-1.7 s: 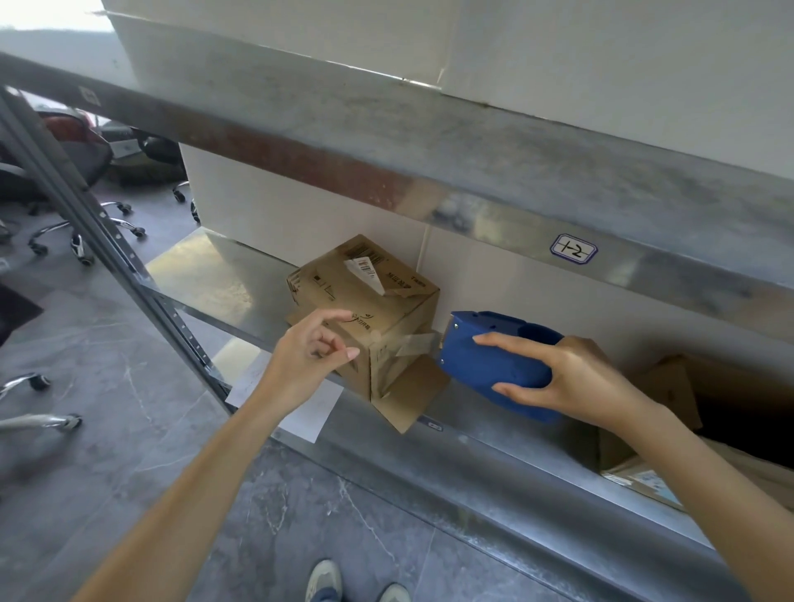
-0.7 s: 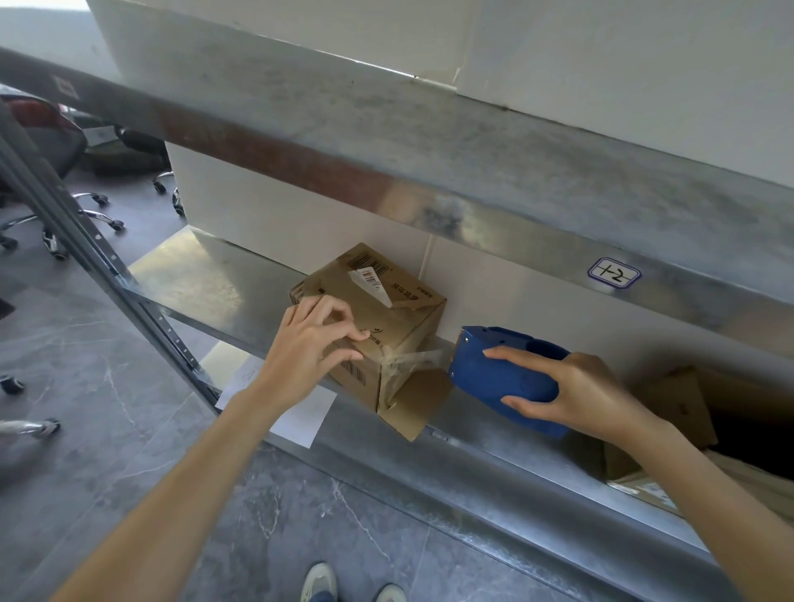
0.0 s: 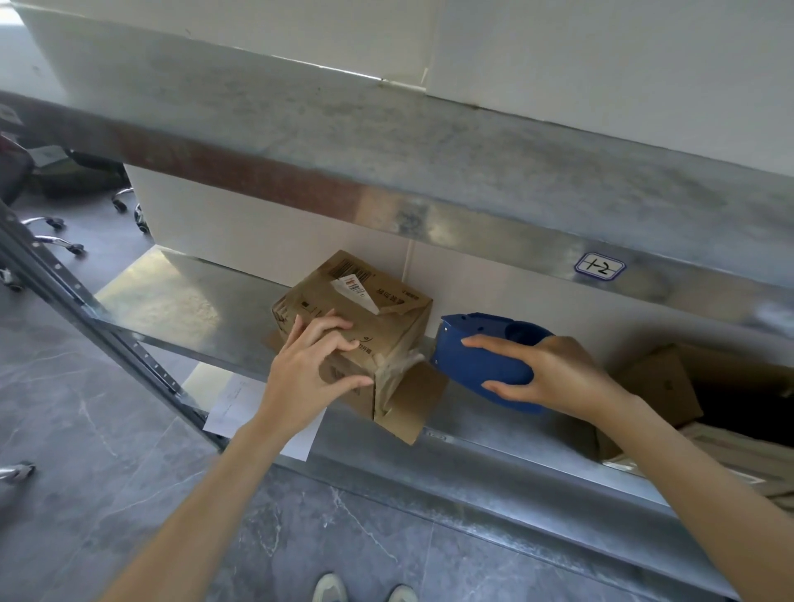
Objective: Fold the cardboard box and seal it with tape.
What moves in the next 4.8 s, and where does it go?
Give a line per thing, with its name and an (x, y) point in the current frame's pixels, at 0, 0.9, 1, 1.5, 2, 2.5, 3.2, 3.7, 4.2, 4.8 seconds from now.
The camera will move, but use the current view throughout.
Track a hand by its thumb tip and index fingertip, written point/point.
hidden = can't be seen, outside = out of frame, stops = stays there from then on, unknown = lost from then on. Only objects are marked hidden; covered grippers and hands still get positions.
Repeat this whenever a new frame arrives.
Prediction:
small brown cardboard box: (357, 334) (347, 339) (340, 345) (335, 347) (341, 343) (342, 342) (324, 342) stops
blue tape dispenser: (495, 360) (481, 356) (462, 356) (447, 337) (480, 322) (491, 321) (447, 314) (429, 311) (429, 341) (448, 359)
left hand: (374, 378)/(351, 354) (372, 391)/(388, 317) (358, 398)/(377, 323) (346, 404)/(366, 324) (351, 401)/(369, 321) (351, 399)/(370, 320) (324, 399)/(350, 327) (325, 397)/(352, 325) (326, 394)/(349, 321) (325, 393)/(339, 323)
right hand: (487, 380)/(467, 327) (473, 384)/(445, 339) (458, 389)/(431, 346) (454, 370)/(419, 334) (483, 350)/(453, 312) (494, 354)/(465, 309) (465, 344)/(436, 305) (445, 363)/(411, 317) (431, 360)/(435, 304) (442, 377)/(455, 327)

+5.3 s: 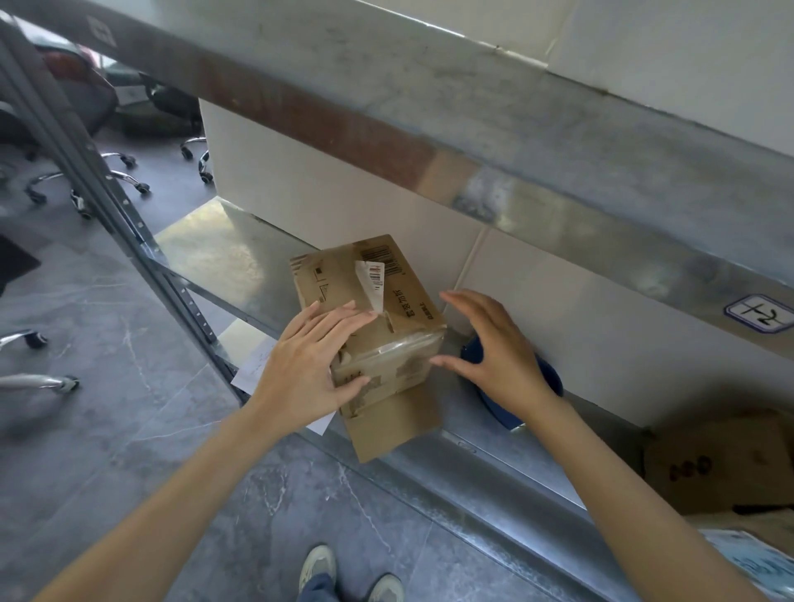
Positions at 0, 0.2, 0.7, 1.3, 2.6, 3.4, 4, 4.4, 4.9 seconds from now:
left hand: (374, 375)/(372, 310) (388, 368)/(371, 312) (372, 365)/(374, 308) (367, 360)/(368, 314) (327, 363)/(360, 314) (379, 374)/(362, 313) (388, 355)/(360, 313) (367, 382)/(359, 309) (382, 378)/(363, 306)
right hand: (433, 358)/(444, 291) (397, 366)/(401, 302) (421, 344)/(406, 304) (407, 342)/(405, 303) (448, 329)/(417, 279) (412, 354)/(420, 277) (391, 354)/(410, 290) (424, 355)/(413, 286) (428, 326)/(415, 289)

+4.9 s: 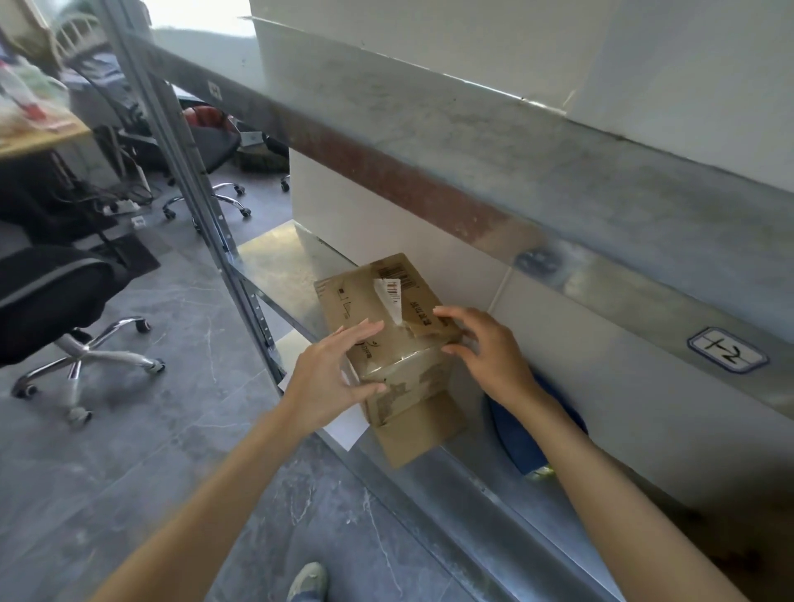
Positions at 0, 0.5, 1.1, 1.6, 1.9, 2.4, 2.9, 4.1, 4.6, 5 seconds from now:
small brown cardboard box: (391, 343) (379, 333) (346, 302) (340, 309) (314, 320) (316, 319) (360, 342) (408, 345) stops
left hand: (389, 388)/(382, 318) (340, 341)/(355, 273) (324, 325)/(308, 271) (297, 308)/(300, 272) (295, 287)/(305, 256) (290, 300)/(285, 271) (338, 327)/(319, 299) (404, 365)/(394, 316) (408, 376)/(407, 326) (403, 374)/(400, 317)
right hand: (443, 348)/(434, 310) (417, 353)/(423, 315) (391, 313)/(398, 285) (358, 341)/(390, 287) (343, 340)/(350, 284) (374, 304)/(380, 263) (375, 391)/(386, 315) (500, 381)/(509, 350) (505, 430)/(522, 380) (511, 429)/(522, 370)

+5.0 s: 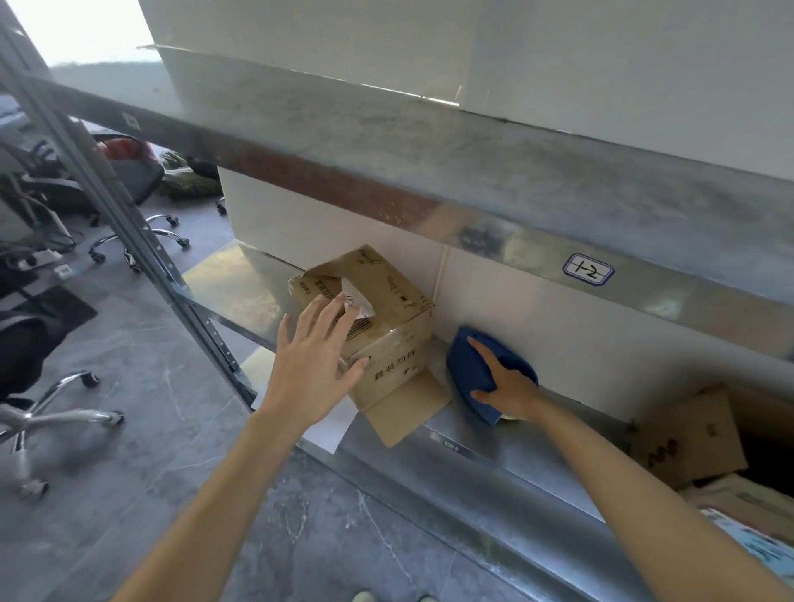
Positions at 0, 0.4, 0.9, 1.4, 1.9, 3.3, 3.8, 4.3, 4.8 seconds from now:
blue tape dispenser: (491, 375) (494, 366) (489, 351) (439, 363) (427, 373) (478, 365) (481, 361) (478, 356) (479, 355)
left hand: (365, 357)/(353, 307) (360, 355)/(347, 308) (370, 341)/(368, 310) (373, 328)/(404, 301) (364, 347)/(401, 335) (346, 361)/(353, 335) (343, 345)/(352, 329) (351, 351)/(350, 331) (360, 356)/(351, 326)
right hand: (473, 389)/(473, 337) (482, 386)/(468, 341) (474, 366)/(473, 327) (433, 391)/(417, 342) (423, 403)/(402, 354) (467, 384)/(442, 344) (467, 379)/(445, 337) (462, 371)/(438, 332) (461, 368)/(438, 331)

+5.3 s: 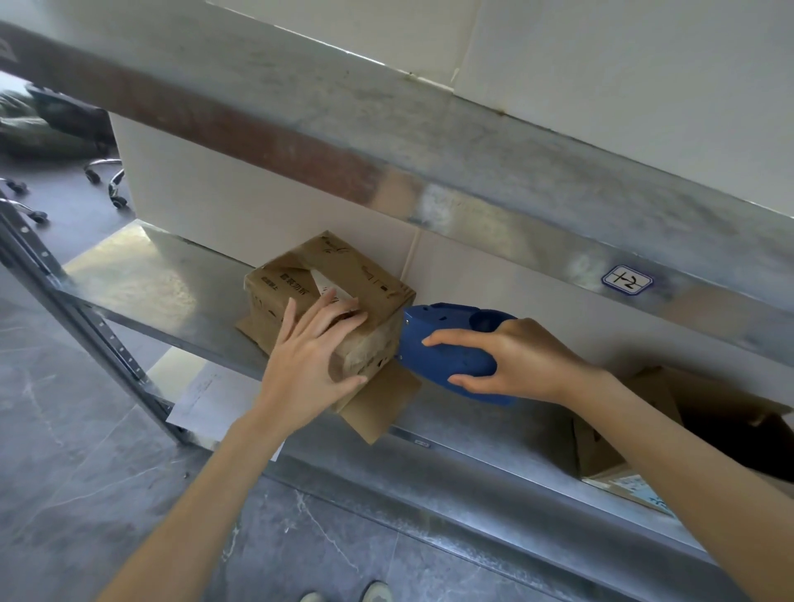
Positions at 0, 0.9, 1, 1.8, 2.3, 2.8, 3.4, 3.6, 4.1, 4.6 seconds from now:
small brown cardboard box: (333, 321) (313, 340) stops
blue tape dispenser: (459, 351) (418, 356) (418, 352) (460, 324) (451, 325) (429, 322) (443, 364) (442, 362) (445, 366) (444, 371)
left hand: (364, 376)/(362, 314) (324, 382)/(333, 325) (324, 383)/(333, 325) (326, 381)/(334, 321) (317, 386)/(327, 325) (318, 383)/(329, 323) (318, 382)/(329, 324) (319, 381)/(327, 323) (319, 380)/(331, 323) (339, 368)/(332, 324)
right hand: (453, 370)/(425, 329) (412, 384)/(384, 341) (417, 377)/(388, 337) (459, 344)/(436, 310) (443, 345)/(416, 314) (409, 349)/(393, 308) (423, 383)/(428, 329) (420, 385)/(426, 330) (423, 350)/(425, 305) (360, 349)/(348, 293)

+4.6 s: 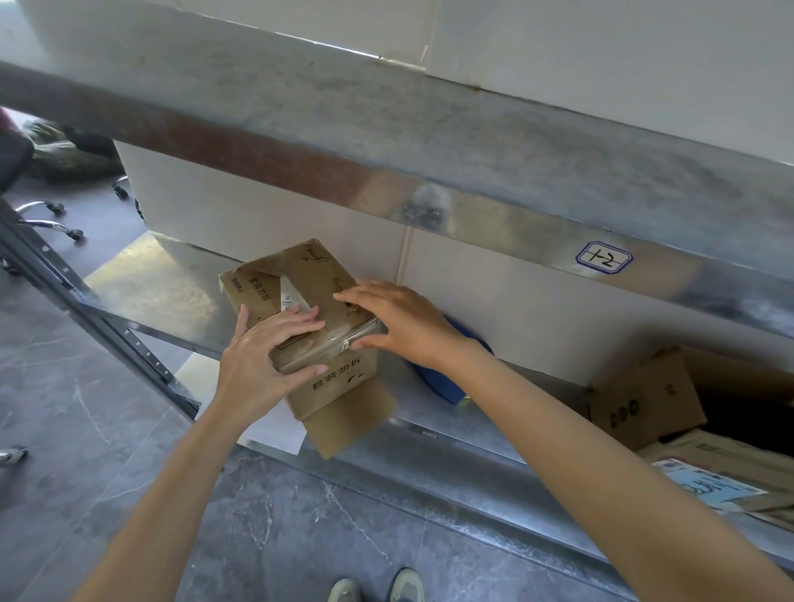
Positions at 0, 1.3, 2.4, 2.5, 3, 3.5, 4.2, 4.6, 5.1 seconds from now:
left hand: (330, 365)/(323, 321) (301, 342)/(304, 320) (274, 358)/(300, 320) (275, 362)/(298, 320) (267, 364)/(295, 323) (273, 358)/(295, 324) (271, 369)/(294, 322) (273, 372)/(296, 320) (322, 348)/(301, 314)
right hand: (354, 344)/(339, 289) (348, 323)/(346, 300) (376, 310)/(355, 299) (376, 314)/(351, 291) (383, 311)/(349, 279) (372, 297)/(351, 274) (381, 318)/(349, 288) (383, 318)/(345, 292) (337, 303)/(326, 285)

